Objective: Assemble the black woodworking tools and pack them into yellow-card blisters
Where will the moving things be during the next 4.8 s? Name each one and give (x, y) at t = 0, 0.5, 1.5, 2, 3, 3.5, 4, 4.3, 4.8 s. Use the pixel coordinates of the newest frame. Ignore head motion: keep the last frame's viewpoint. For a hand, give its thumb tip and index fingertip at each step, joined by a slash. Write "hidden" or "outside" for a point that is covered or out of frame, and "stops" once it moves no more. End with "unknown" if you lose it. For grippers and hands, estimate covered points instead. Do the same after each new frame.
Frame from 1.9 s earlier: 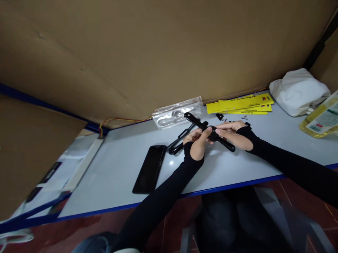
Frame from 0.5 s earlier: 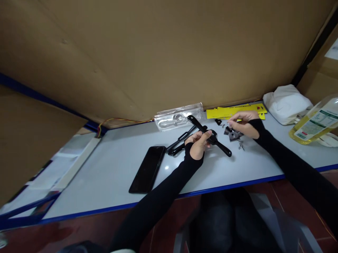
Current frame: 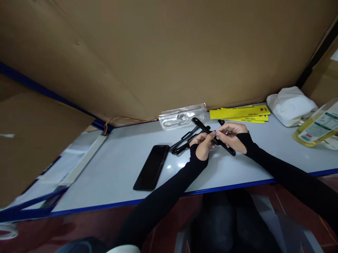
right hand: (215, 136)/(217, 134) (219, 136)/(224, 141) (219, 140)/(219, 137) (218, 139)/(220, 136) (219, 139)/(226, 141) (222, 140)/(217, 135) (218, 145)/(226, 150) (215, 146)/(225, 150) (216, 145)/(223, 146)

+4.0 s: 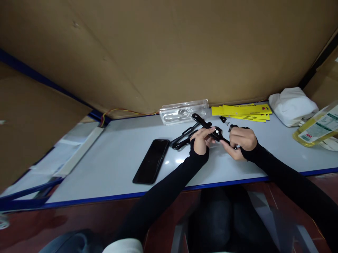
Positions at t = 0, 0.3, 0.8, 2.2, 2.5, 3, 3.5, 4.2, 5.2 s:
black spokeshave tool: (216, 135) (216, 135) (216, 136) (217, 135) (217, 135) (216, 136) (220, 132) (218, 134) (233, 125)
left hand: (215, 127)/(211, 131) (215, 127)/(209, 134) (216, 127)/(210, 134) (216, 126)/(210, 135) (216, 127)/(210, 134) (217, 127)/(211, 135) (223, 129)/(218, 132) (221, 126)/(215, 135) (200, 111)/(196, 109)
right hand: (221, 142)/(229, 147) (219, 142)/(228, 147) (219, 141)/(226, 142) (218, 142)/(229, 143) (218, 141)/(227, 141) (220, 142)/(227, 144) (222, 132)/(228, 139) (224, 134)/(222, 132) (230, 118)/(227, 125)

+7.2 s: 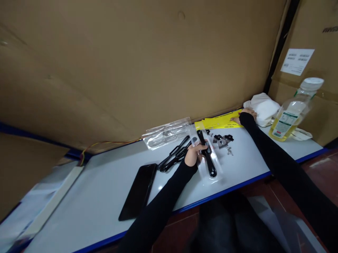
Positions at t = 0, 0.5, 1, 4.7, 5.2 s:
black spokeshave tool: (206, 153) (200, 164) (195, 171) hidden hidden
clear plastic blister: (206, 155) (198, 168) (191, 177) hidden hidden
yellow backing card: (223, 119) (227, 111) hidden (114, 174) (114, 174)
left hand: (208, 146)/(208, 140) (209, 161)/(211, 156) (206, 164)/(208, 157) unknown
right hand: (226, 117)/(245, 111) (236, 96)/(245, 91) unknown

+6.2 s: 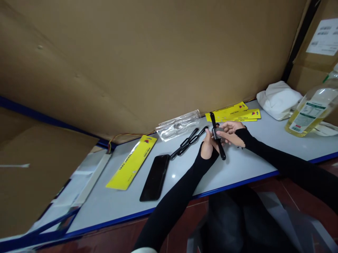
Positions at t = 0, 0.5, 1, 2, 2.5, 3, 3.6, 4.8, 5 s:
small black cap plate: hidden hidden hidden hidden (240, 128) (226, 130) (222, 137) (215, 138) (217, 139)
left hand: (212, 126)/(220, 128) (220, 131)/(216, 123) (219, 130)/(216, 125) (211, 133)/(211, 132) (213, 134)/(211, 132) (218, 136)/(216, 134) (221, 135)/(218, 134) (214, 134)/(212, 133) (215, 134)/(214, 133)
right hand: (214, 133)/(220, 130) (217, 131)/(224, 128) (214, 137)/(218, 132) (222, 126)/(221, 126) (242, 130)/(243, 123) (223, 130)/(225, 127) (219, 137)/(223, 134) (239, 143)/(237, 142) (234, 139)/(237, 138)

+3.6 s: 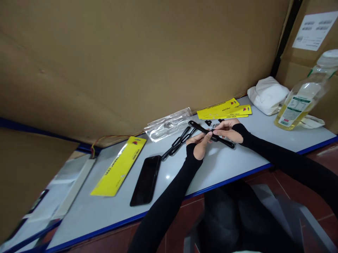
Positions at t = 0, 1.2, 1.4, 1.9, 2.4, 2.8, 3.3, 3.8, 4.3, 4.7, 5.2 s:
black spokeshave tool: (211, 134) (205, 136) (207, 137) (209, 137) (210, 138) (213, 139) (208, 137) (213, 139) stops
small silver screw: hidden (230, 137) (230, 135) (212, 135) (213, 134) (214, 136) (210, 135) (214, 137) (216, 137) (213, 135) (217, 136)
right hand: (211, 135)/(215, 132) (231, 139)/(230, 138) (227, 136)/(229, 135) (214, 135)/(214, 135) (213, 139)/(220, 138) (212, 138)/(217, 137) (213, 139)/(209, 136) (211, 143)/(220, 140) (212, 139)/(220, 136) (211, 140)/(217, 138) (218, 138)/(224, 141)

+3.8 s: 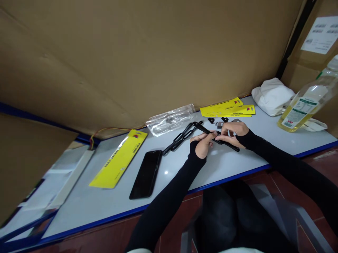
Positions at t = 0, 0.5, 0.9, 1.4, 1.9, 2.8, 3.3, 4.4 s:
right hand: (215, 140)/(224, 138) (216, 136)/(224, 134) (215, 138)/(220, 136) (221, 136)/(227, 139) (222, 136)/(220, 137) (219, 142)/(230, 143) (216, 140)/(227, 139) (218, 140)/(225, 139)

